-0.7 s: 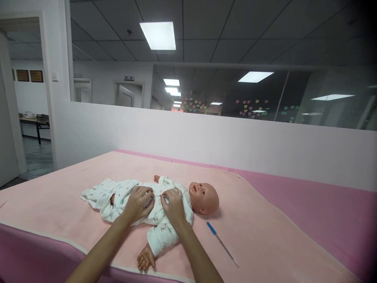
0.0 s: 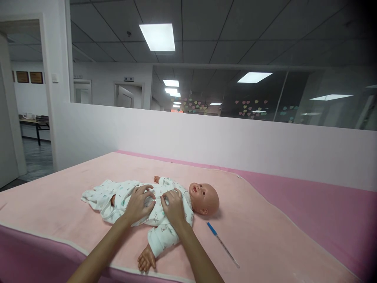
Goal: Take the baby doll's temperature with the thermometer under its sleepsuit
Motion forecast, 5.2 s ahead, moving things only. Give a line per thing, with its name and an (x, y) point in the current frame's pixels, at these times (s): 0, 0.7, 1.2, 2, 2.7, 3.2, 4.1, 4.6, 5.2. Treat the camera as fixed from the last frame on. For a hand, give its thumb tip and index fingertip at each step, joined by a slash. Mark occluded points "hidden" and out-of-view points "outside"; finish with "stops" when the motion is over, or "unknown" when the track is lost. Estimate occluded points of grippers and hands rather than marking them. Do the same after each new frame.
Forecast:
glass thermometer with blue end: (223, 244) (223, 244) (212, 232) (190, 173) (217, 227) (227, 239) stops
left hand: (153, 201)/(154, 200) (151, 194)/(151, 192) (164, 199)/(165, 190) (170, 189)/(172, 192) (182, 196)/(183, 196) (178, 196)/(183, 195) (177, 190)/(180, 191) (165, 197)/(169, 195) (166, 194)/(169, 194)
right hand: (164, 195)/(162, 199) (194, 209)/(192, 204) (211, 235)/(208, 241) (200, 171)/(195, 174) (214, 219)/(210, 220) (184, 193)/(183, 182) (183, 194)/(177, 188) stops

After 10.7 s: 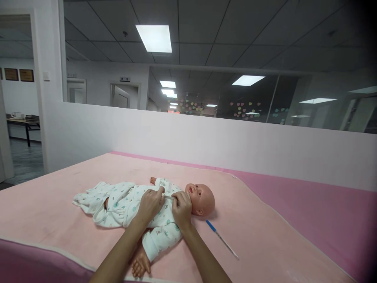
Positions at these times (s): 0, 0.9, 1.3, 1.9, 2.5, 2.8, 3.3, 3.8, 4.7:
left hand: (162, 194)/(163, 195) (148, 200)/(151, 200) (145, 200)/(147, 200) (145, 201)/(147, 201) (146, 200)/(148, 200) (145, 198)/(146, 200) (145, 201)/(147, 202) (148, 200)/(151, 203) (155, 191)/(161, 184)
right hand: (178, 198)/(172, 199) (181, 197)/(173, 195) (181, 196)/(173, 195) (180, 197)/(172, 196) (179, 197)/(172, 196) (180, 197)/(173, 196) (180, 198)/(173, 197) (180, 198)/(174, 200) (182, 201)/(176, 192)

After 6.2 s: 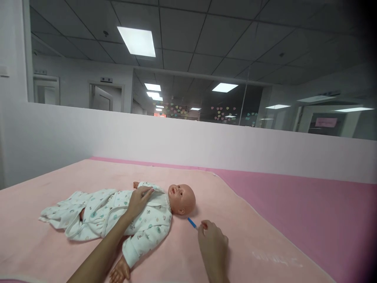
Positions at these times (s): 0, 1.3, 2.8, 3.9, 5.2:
left hand: (154, 190)/(155, 191) (142, 174)/(143, 175) (153, 197)/(149, 185) (151, 195)/(148, 186) (150, 194)/(148, 186)
right hand: (204, 224)/(201, 224) (159, 201)/(156, 204) (178, 186)/(176, 184) (188, 188)/(182, 190) (187, 190)/(183, 186)

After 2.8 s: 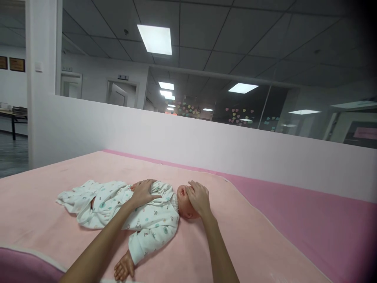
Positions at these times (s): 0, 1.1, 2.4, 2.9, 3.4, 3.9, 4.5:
left hand: (160, 195)/(157, 182) (159, 192)/(157, 183) (158, 192)/(157, 183) (158, 192)/(157, 183) (158, 191)/(157, 181) (163, 202)/(163, 196) (158, 184)/(161, 185)
right hand: (187, 187)/(185, 185) (199, 190)/(191, 192) (197, 193)/(192, 188) (198, 193)/(193, 195) (198, 195)/(191, 191) (198, 194)/(198, 185) (166, 194)/(168, 196)

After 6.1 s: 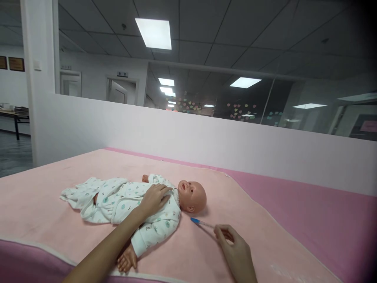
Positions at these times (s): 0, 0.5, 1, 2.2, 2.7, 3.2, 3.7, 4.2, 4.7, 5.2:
glass thermometer with blue end: (209, 226) (208, 230) (206, 235) stops
left hand: (169, 194)/(174, 189) (168, 196)/(172, 193) (165, 194)/(170, 191) (164, 194)/(169, 192) (166, 193)/(169, 191) (166, 190)/(167, 193) (156, 187)/(163, 182) (153, 194)/(159, 190) (152, 193)/(156, 191) (153, 193)/(156, 192)
right hand: (217, 227)/(217, 231) (185, 205)/(181, 206) (172, 194)/(165, 190) (171, 194)/(165, 195) (172, 194)/(166, 193) (172, 194)/(165, 192) (173, 195)/(165, 192) (159, 192)/(157, 193) stops

